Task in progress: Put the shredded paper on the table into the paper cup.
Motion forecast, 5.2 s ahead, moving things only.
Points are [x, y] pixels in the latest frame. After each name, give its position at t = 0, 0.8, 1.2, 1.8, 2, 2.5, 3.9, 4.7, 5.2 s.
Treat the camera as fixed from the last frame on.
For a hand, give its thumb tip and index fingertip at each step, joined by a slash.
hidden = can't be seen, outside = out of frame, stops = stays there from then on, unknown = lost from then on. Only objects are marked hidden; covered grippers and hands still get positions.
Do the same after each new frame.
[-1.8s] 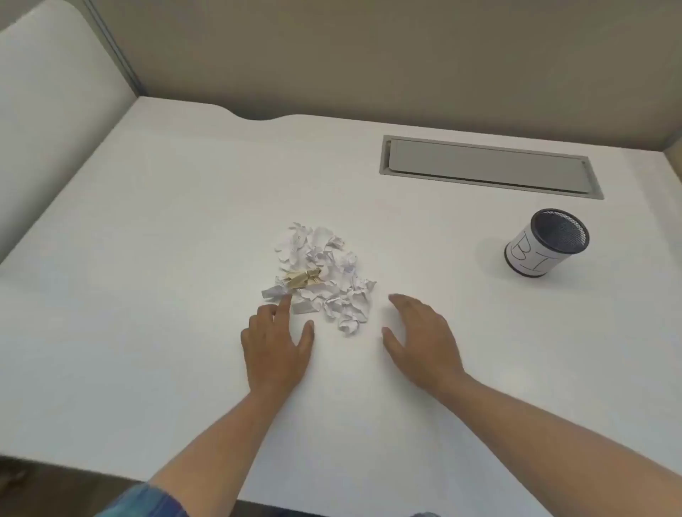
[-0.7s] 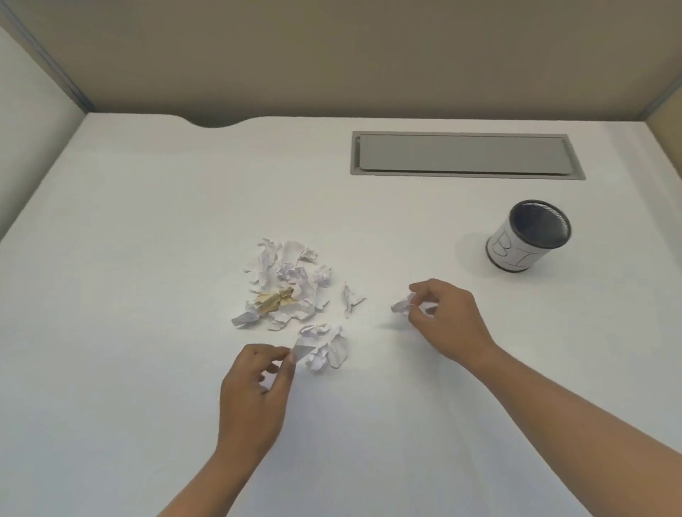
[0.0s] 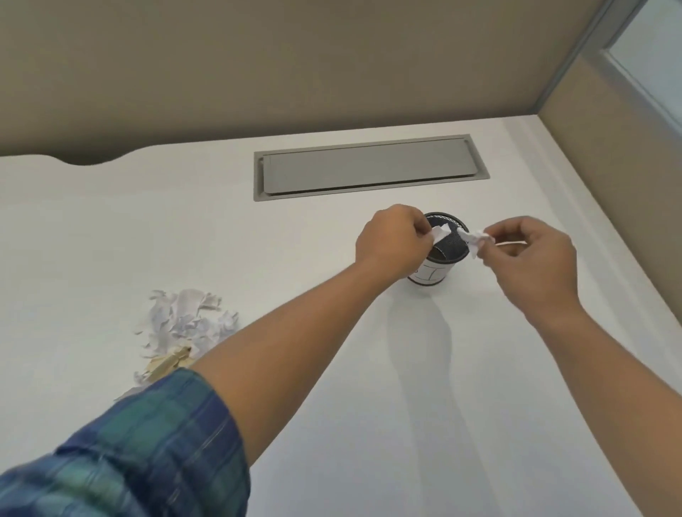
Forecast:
white paper scrap: [192, 451] [192, 451] [192, 451] [192, 451] [202, 451] [242, 428] hidden hidden hidden
white paper scrap: [194, 445] [194, 445] [194, 445] [194, 445] [208, 477] [288, 458] hidden hidden hidden
white paper scrap: [212, 397] [212, 397] [212, 397] [212, 397] [212, 397] [212, 397] hidden [212, 398] [226, 403]
white paper scrap: [258, 347] [258, 347] [258, 347] [258, 347] [258, 347] [258, 347] [258, 347] [258, 347] [285, 364]
left hand: [439, 228]/[430, 234] [232, 404]/[228, 403] [209, 430]/[190, 416] [216, 435]/[213, 434] [236, 429]/[222, 419] [259, 411]/[262, 414] [366, 242]/[365, 236] [212, 402]/[204, 379] [218, 403]/[220, 397]
right hand: [479, 238]/[484, 237] [435, 249]/[441, 235] [297, 381]/[293, 366] [262, 406]/[238, 387] [267, 411]/[263, 405] [340, 388]/[336, 394] [450, 282]/[445, 279] [264, 366]/[239, 329] [288, 361]/[278, 362]

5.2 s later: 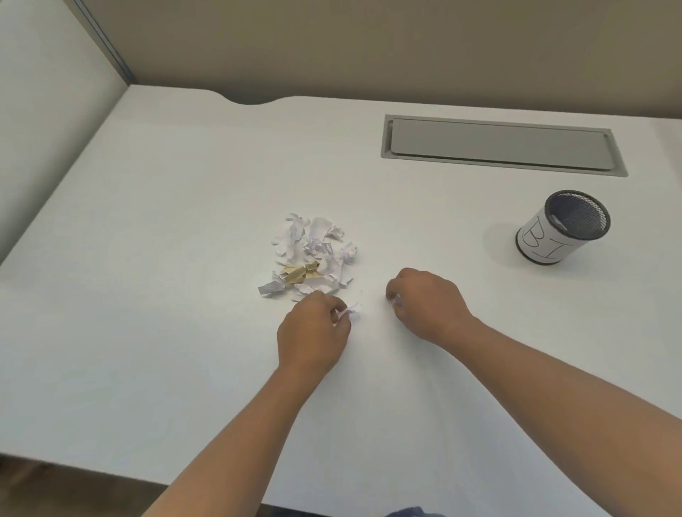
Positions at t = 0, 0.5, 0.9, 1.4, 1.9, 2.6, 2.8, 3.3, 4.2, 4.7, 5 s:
white paper scrap: [350, 311] [476, 236] [585, 209] hidden hidden hidden hidden hidden hidden hidden hidden
white paper scrap: [395, 298] [448, 314] [554, 298] [608, 222] hidden hidden hidden hidden hidden hidden hidden
white paper scrap: [272, 287] [272, 287] [272, 287] [272, 287] [272, 287] [272, 287] [272, 287] [267, 286] [288, 297] [452, 253] [577, 213]
white paper scrap: hidden hidden hidden hidden hidden [318, 288] [318, 288] [318, 288] [324, 295] [472, 293] [577, 277]
left hand: [345, 308]/[344, 306] [473, 226]/[472, 229] [582, 195]/[575, 201] [552, 208]/[541, 204] [432, 287]/[429, 282] [271, 304]/[259, 287] [265, 298]/[251, 276] [257, 293]/[257, 295] [279, 302]/[278, 307] [440, 256]/[444, 261] [575, 211]/[557, 220]
right hand: [401, 295]/[389, 295] [460, 314]/[465, 316] [555, 292]/[574, 303] [607, 230]/[630, 229] [578, 228]/[580, 223] [398, 344]/[391, 337] [383, 336]/[377, 331] [355, 309]/[351, 302] [348, 294]/[342, 298] [486, 300]/[488, 307] [587, 288]/[593, 295]

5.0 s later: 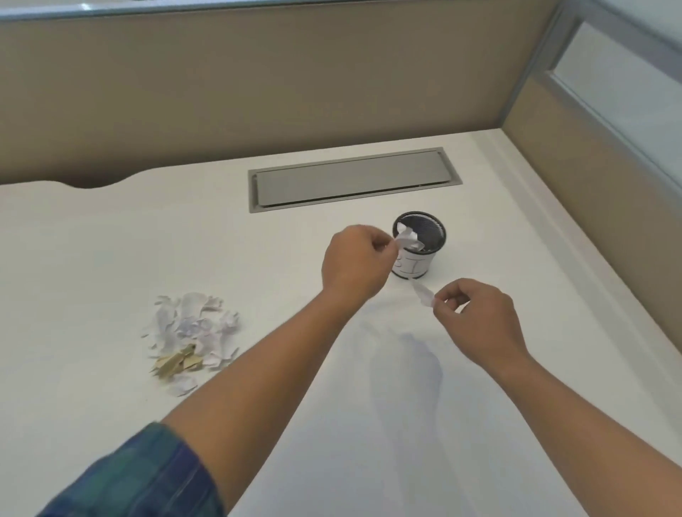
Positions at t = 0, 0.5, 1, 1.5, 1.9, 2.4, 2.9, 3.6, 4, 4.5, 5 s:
white paper scrap: [423, 293] [446, 241] [408, 239] hidden hidden hidden hidden hidden hidden hidden hidden
white paper scrap: [182, 386] [182, 386] [182, 386] [182, 386] [187, 401] [168, 420] [156, 420] [165, 421] [178, 405] [287, 307] hidden
white paper scrap: hidden hidden hidden [211, 342] [211, 342] [211, 342] [211, 342] [204, 348] [225, 340] [340, 283] [441, 227]
left hand: [402, 237]/[393, 246] [390, 231]/[390, 227] [285, 331]/[282, 328] [184, 390]/[171, 374] [188, 398]/[183, 388] [174, 416]/[164, 414] [163, 415]/[152, 415] [175, 414]/[162, 411] [187, 398]/[176, 396] [300, 299]/[289, 299] [348, 233]/[353, 226]
right hand: [433, 301]/[438, 306] [460, 251]/[461, 254] [427, 230]/[424, 225] [312, 334]/[310, 330] [266, 370]/[264, 369] [216, 344]/[217, 349] [228, 343]/[233, 348] [205, 353]/[213, 360] [231, 344]/[237, 349] [333, 285]/[350, 301] [442, 228]/[449, 237]

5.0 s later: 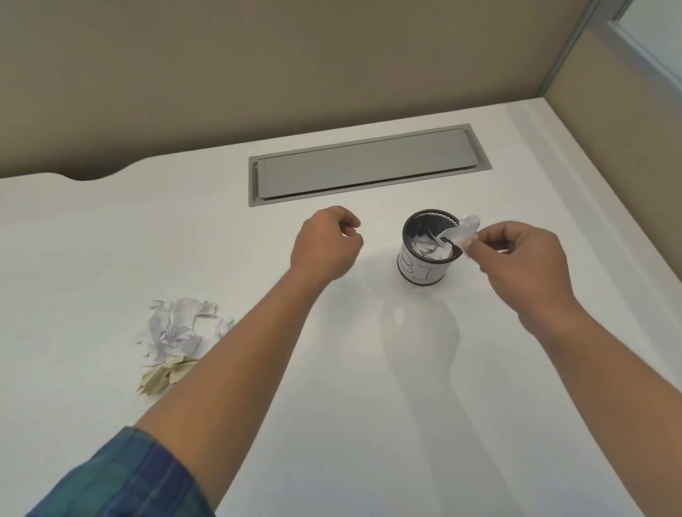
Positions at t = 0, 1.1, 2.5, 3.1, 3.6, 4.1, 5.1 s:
white paper scrap: [461, 232] [426, 241] hidden hidden hidden hidden hidden
tan paper scrap: [155, 379] [155, 379] [155, 379] [140, 387] [147, 390] [140, 400] [427, 230]
white paper scrap: hidden hidden [223, 372] [221, 376] [259, 376] [307, 373] [448, 240]
left hand: [351, 236]/[358, 227] [382, 265]/[375, 243] [223, 373]/[214, 367] [144, 392]/[124, 376] [141, 383]/[143, 376] [142, 392]/[144, 398] [426, 226]/[423, 226]
right hand: [462, 236]/[471, 248] [448, 247]/[448, 247] [356, 322]/[356, 321] [220, 390]/[209, 356] [260, 380]/[250, 374] [310, 375]/[305, 365] [457, 241]/[457, 235]

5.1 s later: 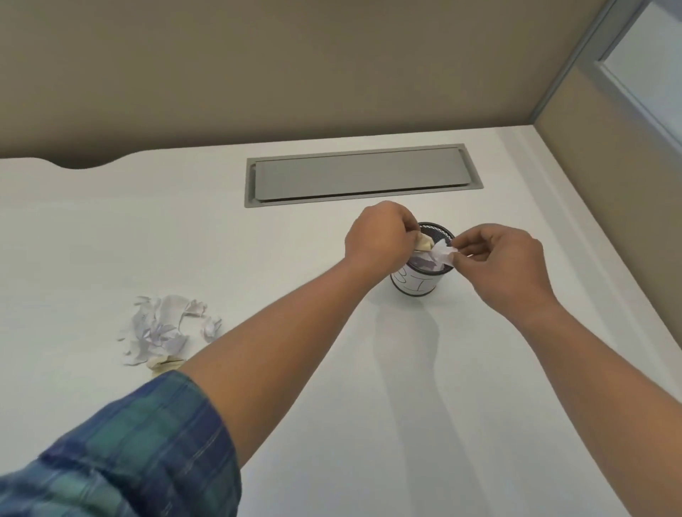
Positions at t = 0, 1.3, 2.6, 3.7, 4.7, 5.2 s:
tan paper scrap: [423, 242] [395, 274] [395, 274] hidden hidden hidden
tan paper scrap: [165, 365] [165, 365] [227, 345] [423, 261] hidden hidden
white paper scrap: hidden hidden [285, 367] [431, 263] hidden hidden
white paper scrap: hidden hidden hidden hidden [144, 356] [159, 348]
crumpled white paper scrap: [211, 328] [211, 328] [211, 328] [211, 328] [211, 328] [230, 347]
left hand: [422, 238]/[418, 238] [209, 386]/[204, 383] [208, 340]/[208, 343] [399, 254]/[407, 246] [216, 368]/[207, 367] [165, 347]/[162, 332]
right hand: [451, 255]/[452, 248] [312, 352]/[310, 352] [272, 380]/[271, 380] [442, 265]/[425, 265] [279, 358]/[275, 355] [205, 357]/[188, 324]

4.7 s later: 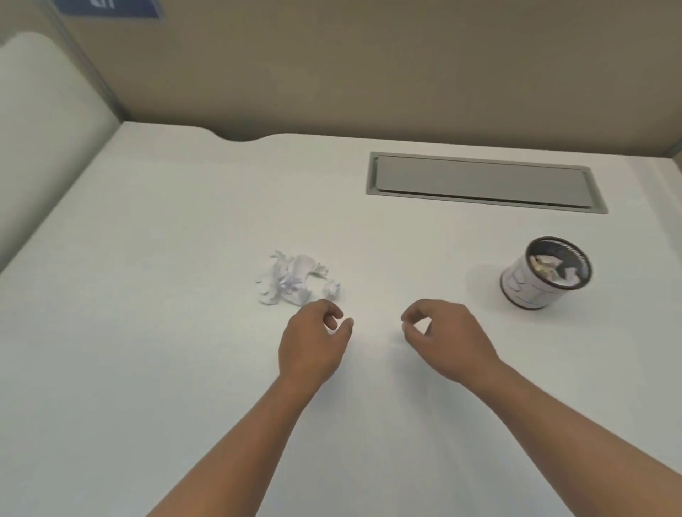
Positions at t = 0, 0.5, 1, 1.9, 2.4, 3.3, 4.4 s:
white paper scrap: [296, 294] [300, 293] [323, 302] [415, 304] [552, 269] hidden hidden
crumpled white paper scrap: [331, 289] [346, 309] [363, 330] [456, 350] [568, 312] hidden hidden
left hand: [349, 319]/[341, 316] [304, 293]/[299, 282] [329, 311]/[328, 314] [408, 303]/[397, 290] [541, 266]/[545, 263] [528, 258]/[534, 226] [389, 324]/[379, 313]
right hand: [407, 323]/[402, 320] [333, 310]/[321, 280] [367, 329]/[372, 332] [461, 351]/[451, 347] [577, 315]/[579, 312] [555, 272]/[559, 268] [508, 294]/[508, 292]

